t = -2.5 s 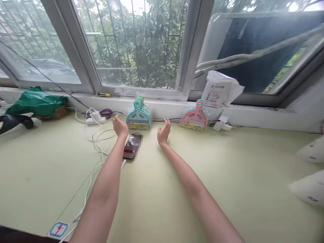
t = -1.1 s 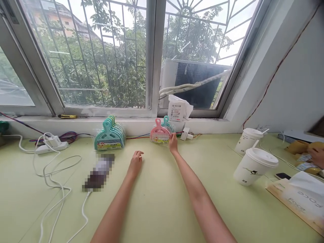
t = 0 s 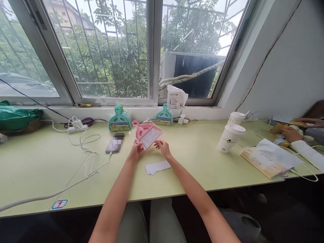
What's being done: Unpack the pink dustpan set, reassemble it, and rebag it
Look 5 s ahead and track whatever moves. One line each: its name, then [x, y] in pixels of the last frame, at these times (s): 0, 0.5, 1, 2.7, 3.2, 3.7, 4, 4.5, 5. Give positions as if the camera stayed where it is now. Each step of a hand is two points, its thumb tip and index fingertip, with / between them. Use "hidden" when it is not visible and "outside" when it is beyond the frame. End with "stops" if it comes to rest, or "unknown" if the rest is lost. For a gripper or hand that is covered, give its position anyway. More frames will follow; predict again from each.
pink dustpan: [147, 133] [152, 133] [140, 134] [152, 139] [158, 137] [154, 138] [153, 139] [160, 147] [159, 145]
pink brush with white bristles: [149, 136] [153, 136] [141, 134] [154, 141] [160, 138] [156, 139] [154, 141] [158, 147] [156, 147]
printed paper label card: [158, 167] [158, 167] [158, 164] [178, 142] stops
clear plastic bag: [147, 134] [152, 134] [140, 134] [145, 136] [125, 138] [101, 141] stops
left hand: [144, 142]/[141, 137] [145, 142]/[145, 136] [135, 140]/[135, 136] [137, 137]/[139, 137] unknown
right hand: [156, 139]/[154, 144] [160, 138]/[161, 140] [160, 169]/[153, 160] [161, 140]/[163, 138] [165, 139]/[168, 137] [162, 140]/[164, 138] [168, 138]/[170, 134] [162, 139]/[161, 142] [162, 138]/[161, 141]

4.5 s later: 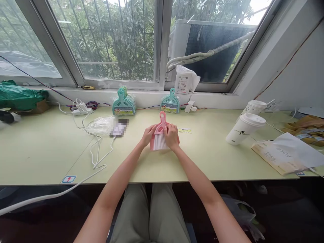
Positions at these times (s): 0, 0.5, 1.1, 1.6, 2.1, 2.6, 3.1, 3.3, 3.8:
pink dustpan: [164, 136] [162, 133] [149, 137] [148, 137] [157, 140] [166, 142] [167, 141] [168, 143] [167, 144]
pink brush with white bristles: [161, 136] [159, 135] [172, 141] [174, 141] [167, 144] [167, 142] [168, 142] [169, 145] [168, 146]
left hand: [157, 126]/[161, 125] [157, 130]/[160, 123] [139, 130]/[139, 134] [139, 129]/[138, 132] [151, 136]/[149, 139] [151, 137]/[155, 134] [152, 138]/[156, 138] [152, 139]/[157, 138] [155, 139]/[159, 138]
right hand: [166, 127]/[164, 130] [166, 126]/[165, 129] [173, 132]/[174, 135] [170, 135]/[173, 135] [164, 136]/[165, 136] [159, 138]/[160, 138] [160, 138]/[161, 139] stops

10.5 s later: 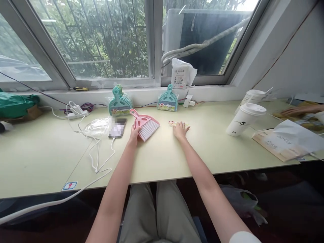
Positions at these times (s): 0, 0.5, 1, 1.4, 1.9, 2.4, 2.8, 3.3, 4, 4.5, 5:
pink dustpan: [145, 126] [147, 126] [153, 126] [153, 126] [153, 125] [158, 123] [160, 121] [171, 121] [157, 131] [160, 130] [155, 127]
pink brush with white bristles: [146, 127] [148, 127] [152, 127] [153, 127] [153, 125] [158, 123] [160, 121] [171, 121] [158, 130] [161, 129] [155, 127]
printed paper label card: [175, 124] [167, 128] [155, 131] [156, 133] [158, 129] [163, 126] [164, 124] [173, 124] [163, 130] [167, 129] [161, 128]
clear plastic bag: [100, 126] [100, 126] [100, 126] [100, 126] [100, 126] [96, 128] [100, 122] [137, 128] [127, 129] [134, 130] [138, 124]
left hand: [142, 127]/[139, 123] [143, 126]/[140, 122] [147, 124]/[148, 121] [152, 130]/[149, 124] [152, 130]/[149, 120] [118, 121]/[114, 118] [107, 118]/[108, 120] [151, 131]/[151, 126] [132, 129]/[134, 130] [132, 126]/[132, 127] [137, 125]/[138, 124]
right hand: [175, 125]/[177, 123] [170, 128]/[168, 122] [151, 131]/[150, 123] [154, 130]/[156, 122] [158, 127]/[158, 126] [162, 126]/[164, 124] [164, 124]/[167, 122] [173, 124]/[176, 123] [165, 130]/[164, 128] [167, 129]/[166, 126] [161, 127]/[162, 124]

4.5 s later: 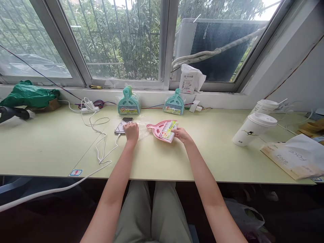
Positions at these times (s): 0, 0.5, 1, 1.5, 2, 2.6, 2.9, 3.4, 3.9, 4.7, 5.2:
pink dustpan: [164, 131] [159, 128] [157, 124] [159, 121] [163, 120] [163, 120] [163, 120] [162, 121] [159, 123] [157, 125] [158, 123]
pink brush with white bristles: [165, 130] [159, 128] [158, 124] [160, 121] [164, 120] [163, 120] [163, 120] [162, 122] [159, 123] [157, 126] [158, 123]
printed paper label card: [171, 131] [164, 129] [161, 129] [163, 126] [167, 125] [167, 126] [166, 126] [165, 127] [161, 128] [158, 130] [158, 128]
clear plastic bag: [139, 129] [143, 123] [146, 119] [155, 116] [162, 118] [162, 121] [163, 121] [162, 123] [159, 125] [157, 127] [159, 123]
left hand: [137, 125]/[137, 126] [142, 124]/[143, 123] [150, 124]/[145, 116] [151, 123]/[153, 120] [160, 128]/[165, 130] [159, 127]/[159, 125] [160, 129]/[159, 126] [158, 129]/[157, 129] [155, 128]/[156, 126] [151, 131]/[154, 131] [149, 125]/[151, 123]
right hand: [171, 131]/[170, 128] [165, 129]/[166, 126] [162, 128]/[163, 126] [164, 126]/[165, 124] [167, 125]/[169, 124] [168, 126]/[170, 124] [167, 126]/[169, 125] [166, 127]/[168, 126] [170, 122]/[167, 122] [171, 124]/[172, 126] [170, 126]/[170, 126]

